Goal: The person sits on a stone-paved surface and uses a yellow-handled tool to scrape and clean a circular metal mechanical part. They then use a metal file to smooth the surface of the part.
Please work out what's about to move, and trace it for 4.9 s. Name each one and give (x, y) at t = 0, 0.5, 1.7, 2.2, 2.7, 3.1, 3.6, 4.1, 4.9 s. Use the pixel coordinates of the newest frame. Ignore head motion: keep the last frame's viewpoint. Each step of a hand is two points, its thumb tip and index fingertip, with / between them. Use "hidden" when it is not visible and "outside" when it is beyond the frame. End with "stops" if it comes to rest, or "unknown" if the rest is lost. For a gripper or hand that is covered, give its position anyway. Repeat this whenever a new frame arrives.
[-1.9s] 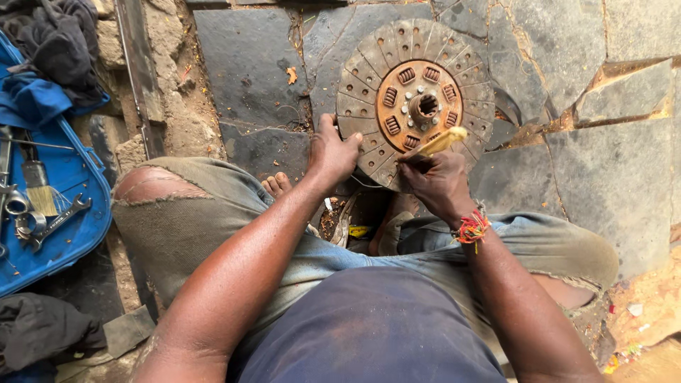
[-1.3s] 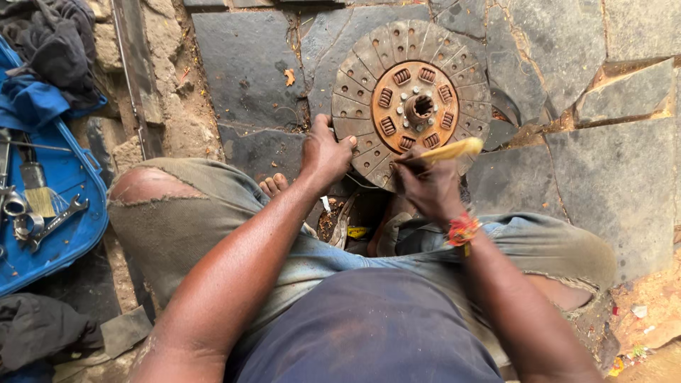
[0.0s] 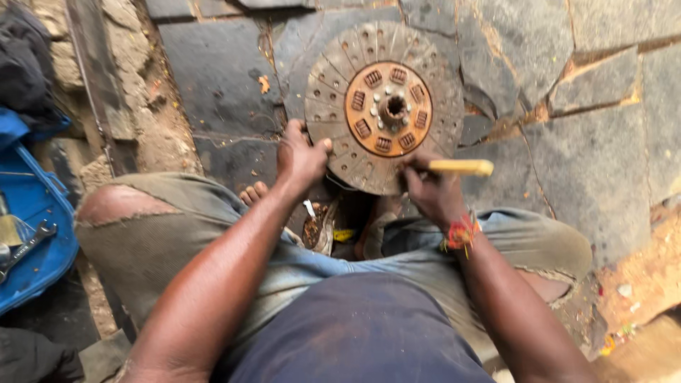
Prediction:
yellow-handled knife: (449, 167) (449, 137) (438, 141) (446, 137) (452, 144) (446, 109) (477, 127) (467, 127) (462, 149)
right hand: (404, 173)/(403, 175) (403, 162)/(401, 158) (401, 161)/(399, 158) (409, 157)/(411, 155) (412, 156)/(409, 154) (413, 149)/(413, 143) (419, 152)/(417, 154) (418, 154)/(416, 154) (414, 156)/(413, 155)

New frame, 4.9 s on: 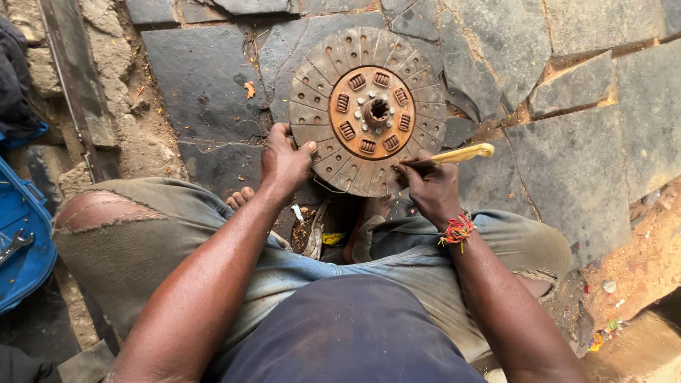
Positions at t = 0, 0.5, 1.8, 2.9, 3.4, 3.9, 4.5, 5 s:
yellow-handled knife: (449, 156) (438, 168) (430, 159) (440, 159) (468, 150) (433, 165) (451, 150) (419, 146)
left hand: (314, 144)/(295, 128) (307, 144)/(294, 127) (306, 138)/(288, 118) (308, 140)/(290, 121) (305, 141)/(287, 123) (304, 135)/(288, 115) (294, 118)/(269, 103) (306, 135)/(280, 116)
right hand: (403, 163)/(402, 162) (399, 177)/(396, 173) (394, 182)/(391, 184) (393, 183)/(392, 185) (414, 166)/(411, 165) (401, 176)/(400, 178) (399, 168)/(397, 165) (389, 174)/(386, 171)

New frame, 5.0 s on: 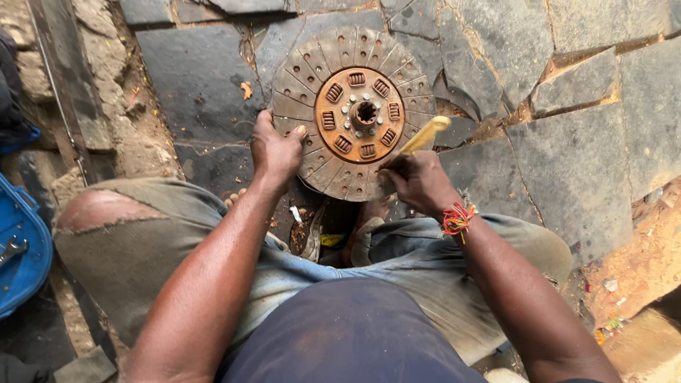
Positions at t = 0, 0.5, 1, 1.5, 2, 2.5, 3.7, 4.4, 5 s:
yellow-handled knife: (417, 141) (430, 154) (418, 145) (429, 164) (426, 152) (423, 173) (423, 170) (414, 130) (424, 155)

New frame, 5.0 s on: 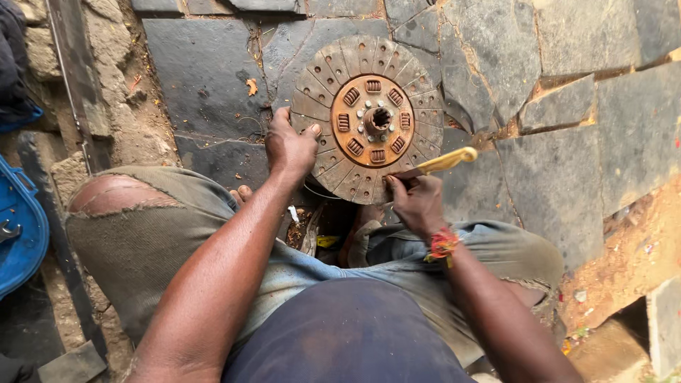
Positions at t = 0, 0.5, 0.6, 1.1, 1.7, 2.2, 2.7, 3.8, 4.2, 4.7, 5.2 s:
round rusty clutch disc: (369, 120) (372, 119) (370, 120) (370, 121) (371, 121) (373, 122) (381, 128) (365, 128) (368, 125) (366, 124) (358, 124)
yellow-handled knife: (434, 165) (436, 185) (439, 181) (445, 179) (412, 148) (491, 149) (356, 170) (363, 210) (373, 209) (378, 203) (377, 181)
left hand: (318, 128)/(295, 114) (318, 128)/(296, 111) (318, 129)/(296, 113) (317, 130)/(292, 111) (318, 129)/(299, 112) (313, 125)/(283, 90) (377, 181)/(369, 177) (389, 193)/(400, 187) (392, 184)/(404, 178) (405, 181)/(412, 177) (392, 180)/(400, 179)
right hand: (391, 176)/(390, 174) (399, 192)/(396, 189) (397, 191)/(395, 188) (391, 186)/(388, 183) (372, 178)/(373, 177) (425, 161)/(426, 169) (442, 157)/(448, 153) (397, 149)/(403, 155) (398, 150)/(403, 154) (398, 148)/(404, 154) (395, 155)/(399, 156)

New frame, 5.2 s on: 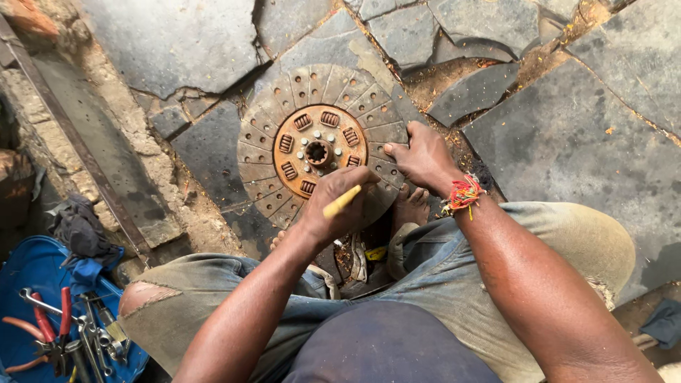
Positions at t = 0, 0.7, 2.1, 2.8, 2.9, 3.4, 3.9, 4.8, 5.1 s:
round rusty clutch disc: (320, 150) (321, 150) (322, 158) (323, 157) (319, 156) (333, 155) (330, 154) (357, 159) (371, 153)
yellow-handled knife: (347, 198) (312, 180) (355, 195) (368, 204) (366, 199) (382, 211) (410, 162) (420, 142) (408, 118)
left hand: (366, 188)/(375, 183) (363, 166)/(367, 163) (378, 160)/(378, 154) (377, 171)/(381, 155) (380, 175)/(380, 159) (401, 222)/(396, 219) (354, 205)/(355, 212) (298, 162)/(289, 156) (320, 184)/(313, 187)
right hand: (387, 147)/(403, 141) (388, 146)/(409, 143) (397, 127)/(408, 150) (408, 119)/(404, 147) (408, 116)/(407, 147) (396, 139)/(419, 118) (375, 183)/(373, 182) (376, 134)/(378, 130) (358, 127)/(370, 134)

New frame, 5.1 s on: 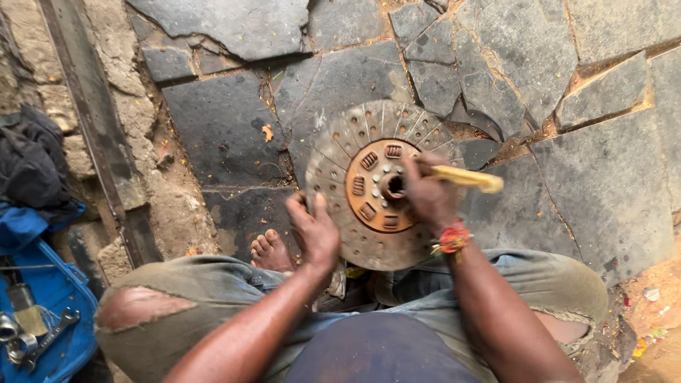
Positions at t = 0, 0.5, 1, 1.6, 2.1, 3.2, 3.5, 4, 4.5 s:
yellow-handled knife: (455, 176) (443, 189) (419, 214) (409, 229) (421, 212) (427, 177) (420, 171) (431, 168) (432, 175)
left hand: (322, 198)/(308, 197) (338, 174)/(328, 170) (333, 174)/(323, 172) (335, 175)/(328, 173) (337, 176)/(328, 169) (336, 174)/(322, 171) (335, 173)/(326, 173) (334, 176)/(325, 175) (334, 174)/(320, 170)
right hand: (399, 162)/(407, 172) (391, 177)/(395, 189) (391, 176)/(397, 180) (383, 176)/(392, 182) (383, 169)/(393, 174) (374, 183)/(384, 185) (376, 183)/(377, 182) (381, 185)/(383, 179) (380, 179)/(389, 183)

